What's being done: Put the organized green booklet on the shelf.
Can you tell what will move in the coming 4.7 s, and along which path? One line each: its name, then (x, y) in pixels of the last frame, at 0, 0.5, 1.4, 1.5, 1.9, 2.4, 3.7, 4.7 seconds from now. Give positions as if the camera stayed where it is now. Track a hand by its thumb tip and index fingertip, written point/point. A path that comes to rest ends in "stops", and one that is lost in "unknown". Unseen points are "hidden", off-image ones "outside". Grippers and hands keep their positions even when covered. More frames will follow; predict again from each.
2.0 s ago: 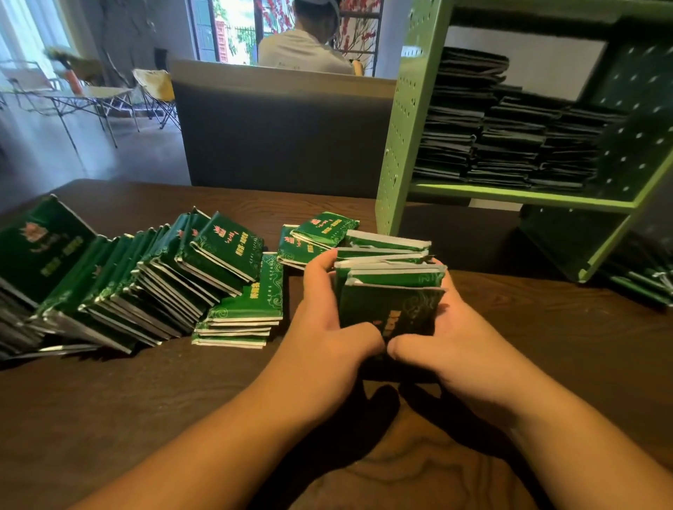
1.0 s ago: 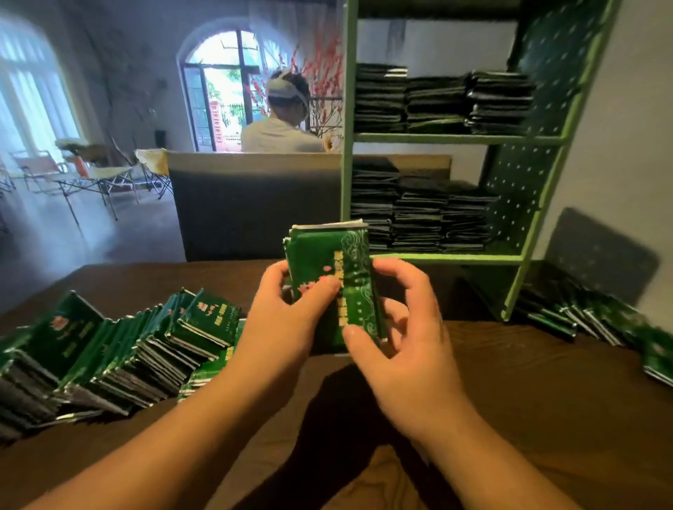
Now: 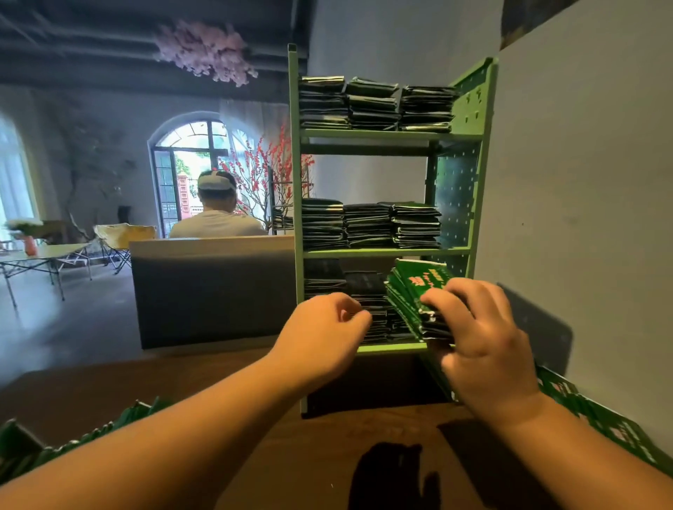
stack of green booklets: (423, 299) (416, 288) (384, 283) (375, 280) (367, 276) stops
left hand: (371, 306)/(367, 306) (363, 315)/(367, 281) (363, 331)/(363, 297) (361, 331)/(359, 304) (356, 334)/(357, 305) (357, 331)/(361, 301) (348, 321)/(353, 295) (355, 301)/(360, 292)
right hand: (460, 339)/(430, 295) (450, 329)/(421, 287) (401, 308)/(381, 280) (391, 298)/(375, 273) (386, 282)/(370, 261) (391, 287)/(373, 263) (363, 288)/(367, 262) (376, 277)/(380, 258)

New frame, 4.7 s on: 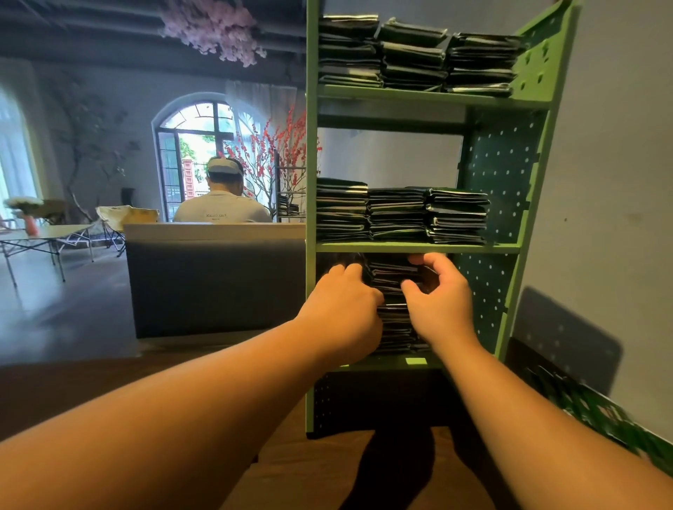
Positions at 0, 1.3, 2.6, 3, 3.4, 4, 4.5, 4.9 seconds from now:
left hand: (378, 308)/(384, 296) (377, 286)/(380, 246) (375, 290)/(372, 270) (376, 268)/(369, 266) (370, 268)/(368, 250) (366, 277)/(369, 248) (374, 271)/(374, 250) (374, 270)/(373, 250)
right hand: (404, 278)/(409, 256) (413, 269)/(415, 265) (408, 268)/(406, 265) (405, 273)/(406, 258) (405, 271)/(407, 259) (395, 287)/(403, 264) (406, 285)/(408, 262) (417, 283)/(420, 273)

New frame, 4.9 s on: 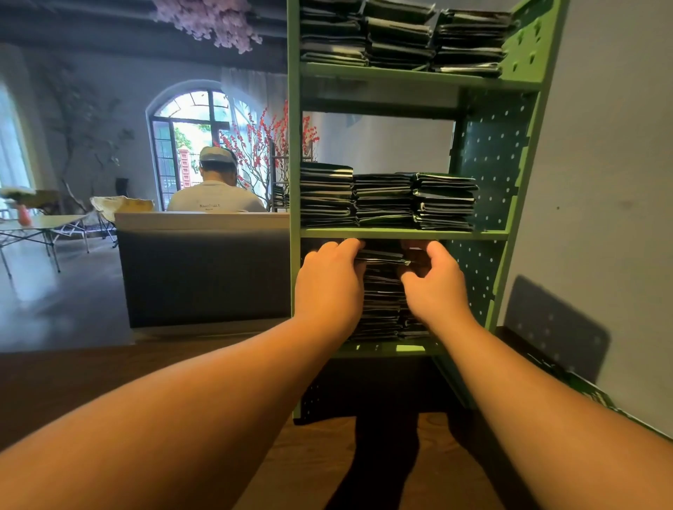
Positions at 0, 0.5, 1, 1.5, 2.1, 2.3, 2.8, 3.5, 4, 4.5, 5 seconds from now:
left hand: (360, 256)/(360, 237) (369, 254)/(362, 238) (365, 258)/(360, 244) (360, 254)/(361, 231) (360, 292)/(361, 254) (341, 343)/(354, 310) (344, 327)/(343, 274) (381, 298)/(373, 255) (380, 298)/(370, 243) (378, 314)/(378, 279) (378, 302)/(371, 245)
right hand: (405, 270)/(408, 260) (401, 258)/(402, 243) (397, 258)/(388, 246) (398, 259)/(402, 238) (416, 283)/(421, 242) (422, 304)/(420, 258) (413, 304)/(408, 255) (399, 259)/(401, 254) (406, 249)/(403, 259) (413, 261)/(420, 241) (420, 252)/(412, 241)

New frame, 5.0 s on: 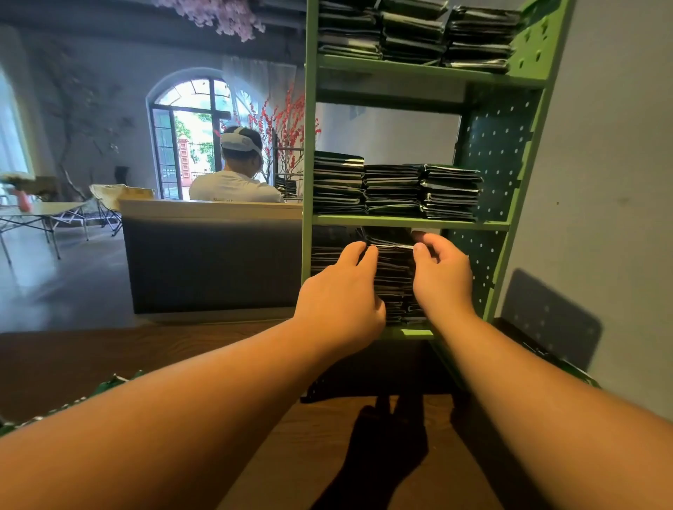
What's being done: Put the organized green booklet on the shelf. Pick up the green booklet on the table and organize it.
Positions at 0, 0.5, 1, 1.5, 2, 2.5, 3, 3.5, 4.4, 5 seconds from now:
bunch of green booklets: (563, 363) (563, 363) (563, 363) (563, 363) (563, 363) (563, 363) (607, 407) (593, 391) (472, 417) (444, 430)
small pile of green booklets: hidden hidden hidden hidden hidden (510, 387) (510, 387) (510, 387) (505, 383) (507, 429)
left hand: (384, 287)/(379, 233) (383, 309)/(382, 254) (375, 341)/(383, 281) (374, 332)/(380, 294) (379, 334)/(386, 294) (489, 401)/(488, 373) (544, 449)/(533, 412) (533, 400)/(507, 377) (491, 407)/(475, 387) (463, 421)/(446, 401)
right hand: (425, 241)/(417, 231) (417, 243)/(405, 249) (409, 249)/(402, 245) (406, 245)/(399, 253) (436, 255)/(433, 237) (580, 376)/(568, 339) (602, 442)/(606, 412) (609, 380)/(582, 355) (499, 392)/(510, 367) (545, 450)/(540, 440)

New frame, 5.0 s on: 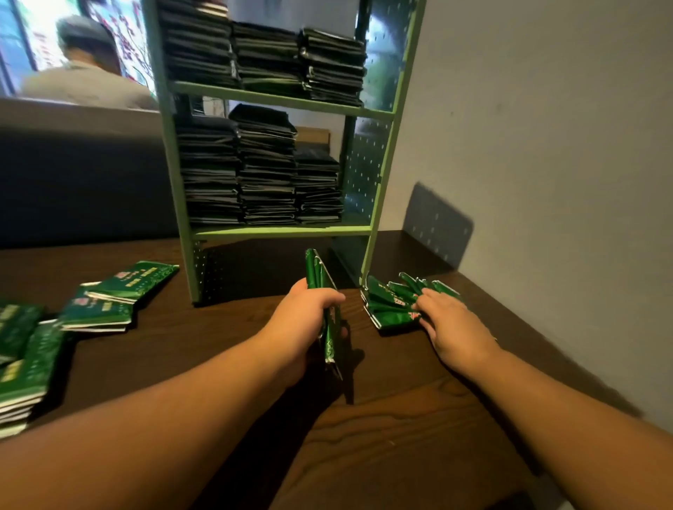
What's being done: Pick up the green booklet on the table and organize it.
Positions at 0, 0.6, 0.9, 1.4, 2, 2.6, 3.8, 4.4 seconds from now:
bunch of green booklets: (324, 305) (182, 321) (147, 309) (90, 310) (90, 309) (96, 315) (120, 303) (102, 315)
small pile of green booklets: (389, 308) (156, 393) stops
left hand: (342, 296)/(332, 285) (153, 313)/(146, 288) (149, 298)/(145, 281) (94, 298)/(87, 276) (42, 283)/(75, 293) (44, 332)/(83, 279) (70, 319)/(56, 265) (67, 326)/(28, 270)
right hand: (417, 321)/(414, 314) (252, 340)/(245, 320) (201, 324)/(180, 287) (130, 311)/(173, 255) (112, 323)/(126, 295) (110, 324)/(120, 300) (142, 316)/(146, 293) (127, 313)/(141, 288)

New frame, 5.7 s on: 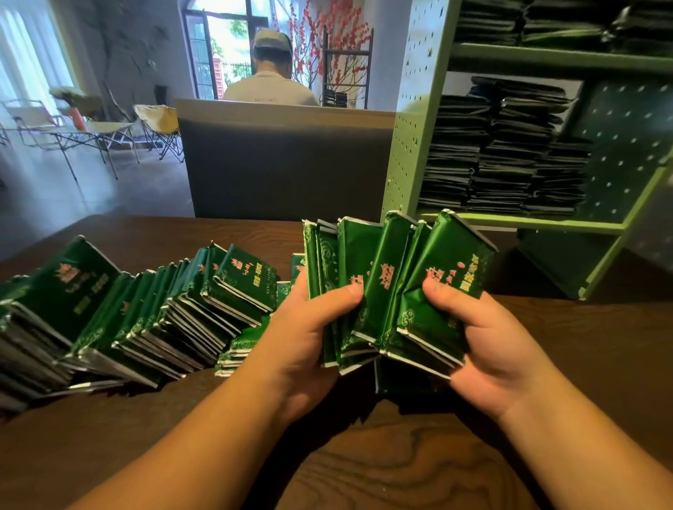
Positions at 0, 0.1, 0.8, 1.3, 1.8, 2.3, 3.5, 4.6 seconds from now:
bunch of green booklets: (391, 292) (391, 292) (403, 281) (397, 291) (400, 298) (391, 288) (376, 295) (380, 334)
left hand: (372, 297)/(374, 269) (371, 302)/(369, 267) (362, 304)/(328, 223) (369, 301)/(356, 251) (386, 319)/(373, 268) (360, 296)/(328, 243) (377, 316)/(363, 266) (316, 294)/(345, 269)
right hand: (420, 289)/(394, 263) (415, 292)/(392, 266) (411, 287)/(416, 270) (440, 295)/(400, 263) (419, 283)/(396, 268) (413, 279)/(422, 273) (387, 318)/(392, 267) (344, 426)/(382, 309)

